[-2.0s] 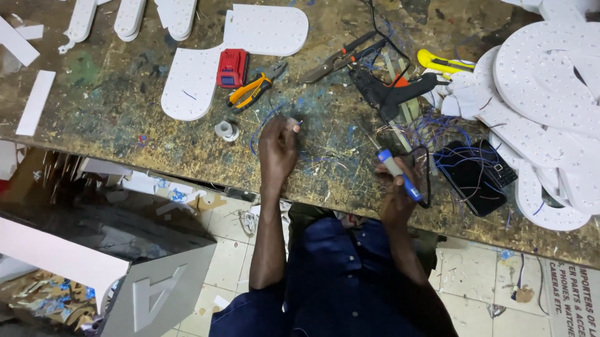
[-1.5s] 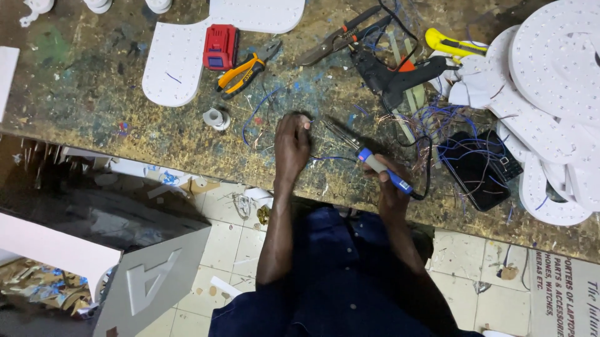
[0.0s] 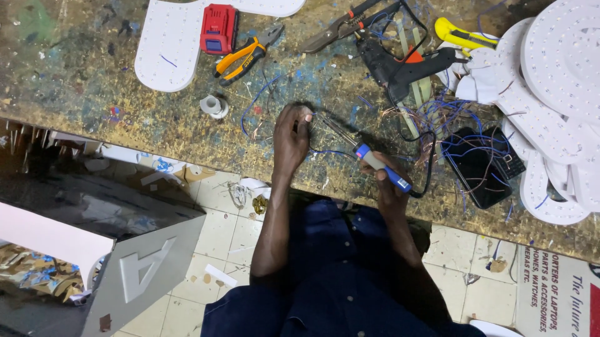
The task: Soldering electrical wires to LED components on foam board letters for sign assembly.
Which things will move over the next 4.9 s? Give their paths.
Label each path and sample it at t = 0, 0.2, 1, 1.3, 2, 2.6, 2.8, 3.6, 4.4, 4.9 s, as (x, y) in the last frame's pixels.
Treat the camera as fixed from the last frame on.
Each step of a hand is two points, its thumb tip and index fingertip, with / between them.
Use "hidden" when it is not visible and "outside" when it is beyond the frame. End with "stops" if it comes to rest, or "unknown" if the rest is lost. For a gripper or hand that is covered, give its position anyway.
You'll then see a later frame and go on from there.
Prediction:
blue and grey soldering iron: (363, 152) (363, 152) (363, 152) (362, 151) (363, 150) (384, 145) (387, 144) (417, 148) (480, 165) (450, 153)
short blue wire: (319, 152) (319, 151) (319, 152) (320, 152) (320, 152) (288, 133) (273, 122) hidden hidden hidden
short thin wire: hidden hidden hidden hidden hidden hidden hidden hidden (471, 115) (372, 53)
left hand: (308, 115)/(310, 115) (307, 116)/(308, 115) (307, 115)/(309, 117) (308, 113)/(310, 116) (311, 113)/(311, 114) (277, 94)/(279, 91) (262, 74)/(264, 75) (300, 96)/(303, 106) (468, 119)/(474, 107) (371, 49)/(370, 40)
right hand: (380, 172)/(375, 152) (380, 171)/(375, 152) (380, 172)/(376, 153) (378, 171)/(374, 154) (380, 170)/(374, 154) (405, 166)/(398, 146) (411, 166)/(403, 144) (415, 177)/(422, 155) (452, 189)/(476, 174) (436, 182)/(452, 163)

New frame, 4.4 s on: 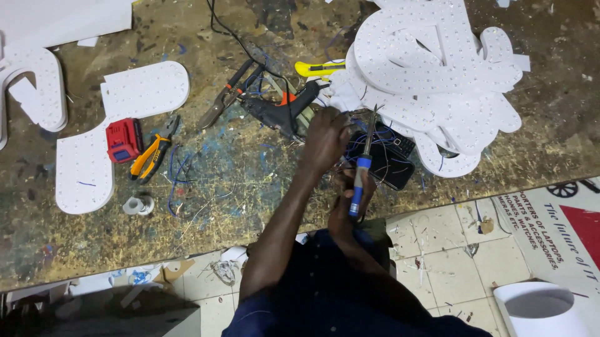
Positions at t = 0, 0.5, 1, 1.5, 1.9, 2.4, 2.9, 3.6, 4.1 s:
blue and grey soldering iron: (364, 163) (339, 163) (282, 185) (282, 188) (284, 188) (283, 189) (282, 188) (290, 182) (291, 181)
short thin wire: (349, 125) (220, 123) (219, 180) (226, 179) (228, 179) (228, 180) (228, 180) (213, 184) (182, 163)
left hand: (348, 130)/(348, 119) (217, 121)/(214, 115) (218, 178)/(219, 179) (224, 179)/(224, 182) (224, 179)/(225, 179) (223, 180)/(226, 184) (223, 179)/(226, 184) (207, 186)/(208, 183) (186, 159)/(183, 161)
right hand: (352, 191)/(367, 170) (340, 190)/(346, 170) (300, 196)/(295, 184) (301, 196)/(294, 185) (302, 198)/(296, 186) (302, 197)/(295, 187) (302, 197)/(294, 188) (310, 190)/(303, 179) (312, 189)/(303, 176)

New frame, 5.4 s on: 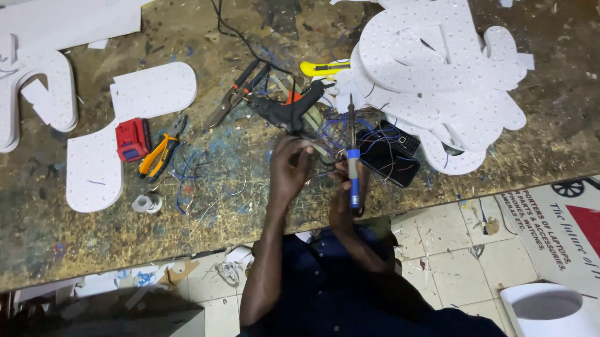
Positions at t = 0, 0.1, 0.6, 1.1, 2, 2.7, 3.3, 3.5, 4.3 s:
blue and grey soldering iron: (353, 154) (361, 154) (372, 156) (362, 160) (294, 187) (291, 187) stops
short brown wire: hidden hidden (378, 108) (367, 111) (239, 200) (246, 226) stops
left hand: (311, 148)/(312, 143) (330, 134)/(332, 129) (377, 109)/(377, 105) (372, 111)/(371, 104) (232, 178)/(232, 179) (232, 177)/(235, 176) (235, 179)/(237, 177) stops
right hand: (350, 183)/(361, 160) (352, 181)/(364, 160) (351, 182)/(366, 166) (347, 184)/(358, 169) (313, 192)/(310, 184) (310, 191)/(307, 185) (306, 193)/(302, 185) stops

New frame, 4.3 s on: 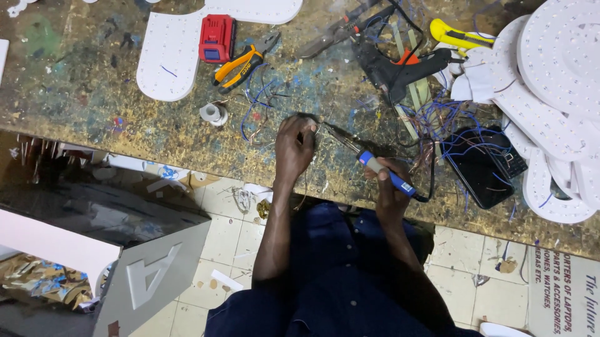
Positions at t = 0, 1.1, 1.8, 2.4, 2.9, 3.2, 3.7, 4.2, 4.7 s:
blue and grey soldering iron: (367, 157) (368, 155) (374, 156) (380, 152) (395, 147) (406, 143) (510, 158) (504, 162) (507, 168)
short brown wire: (307, 180) (306, 179) (287, 152) (280, 82) hidden hidden hidden hidden hidden
short insulated wire piece: hidden hidden hidden hidden hidden hidden hidden (482, 118) (419, 77)
left hand: (312, 127)/(314, 126) (312, 125)/(313, 125) (295, 124)/(294, 121) (283, 78)/(285, 79) (298, 83)/(294, 68) (407, 132)/(410, 126) (486, 139)/(492, 129) (483, 141)/(485, 132) (412, 66)/(409, 65)
right hand: (384, 170)/(379, 161) (386, 170)/(381, 159) (396, 170)/(389, 157) (403, 165)/(396, 152) (411, 167)/(406, 151) (423, 164)/(415, 146) (499, 194)/(514, 171) (485, 196)/(510, 178) (480, 196)/(512, 180)

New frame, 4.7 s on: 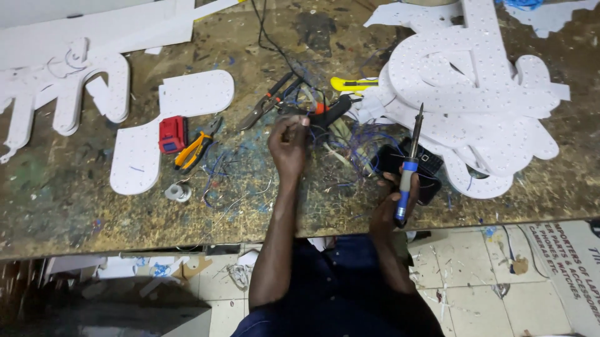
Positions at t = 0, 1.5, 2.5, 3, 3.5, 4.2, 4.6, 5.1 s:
blue and grey soldering iron: (410, 167) (312, 190) (310, 191) (310, 192) (310, 192) (319, 185) (323, 182) (348, 167)
short insulated wire piece: (313, 122) (262, 178) (264, 178) (264, 179) (264, 180) (250, 174) (224, 151) hidden
left hand: (304, 116)/(303, 116) (261, 177)/(261, 173) (261, 177)/(263, 176) (261, 177)/(263, 177) (261, 179)/(263, 178) (248, 178)/(248, 174) (224, 154)/(219, 150) (312, 180)/(312, 175)
right hand: (399, 194)/(419, 175) (327, 198)/(324, 188) (325, 198)/(321, 188) (325, 200)/(322, 190) (330, 198)/(324, 189) (338, 190)/(331, 181) (342, 188)/(334, 178) (363, 185)/(358, 170)

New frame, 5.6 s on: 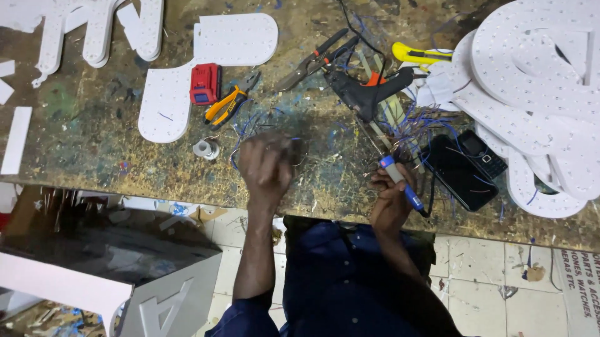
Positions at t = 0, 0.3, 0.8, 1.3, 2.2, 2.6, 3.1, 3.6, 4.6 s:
blue and grey soldering iron: (387, 163) (357, 172) (352, 173) (349, 175) (348, 176) (348, 177) (348, 177) (347, 177) (355, 174)
short blue wire: (295, 140) (291, 148) (298, 153) (299, 155) (299, 156) (299, 156) (299, 156) (299, 157) (288, 153)
left hand: (286, 145)/(286, 148) (287, 149)/(290, 149) (293, 154)/(295, 154) (296, 154)/(296, 153) (295, 155)/(296, 154) (296, 156)/(296, 155) (295, 156)/(297, 156) (293, 159)/(294, 158) (286, 151)/(289, 149)
right hand: (407, 183)/(400, 166) (379, 183)/(371, 171) (371, 183)/(365, 171) (368, 184)/(361, 173) (367, 188)/(362, 176) (367, 188)/(362, 176) (366, 187)/(361, 175) (368, 187)/(360, 176) (378, 182)/(370, 172)

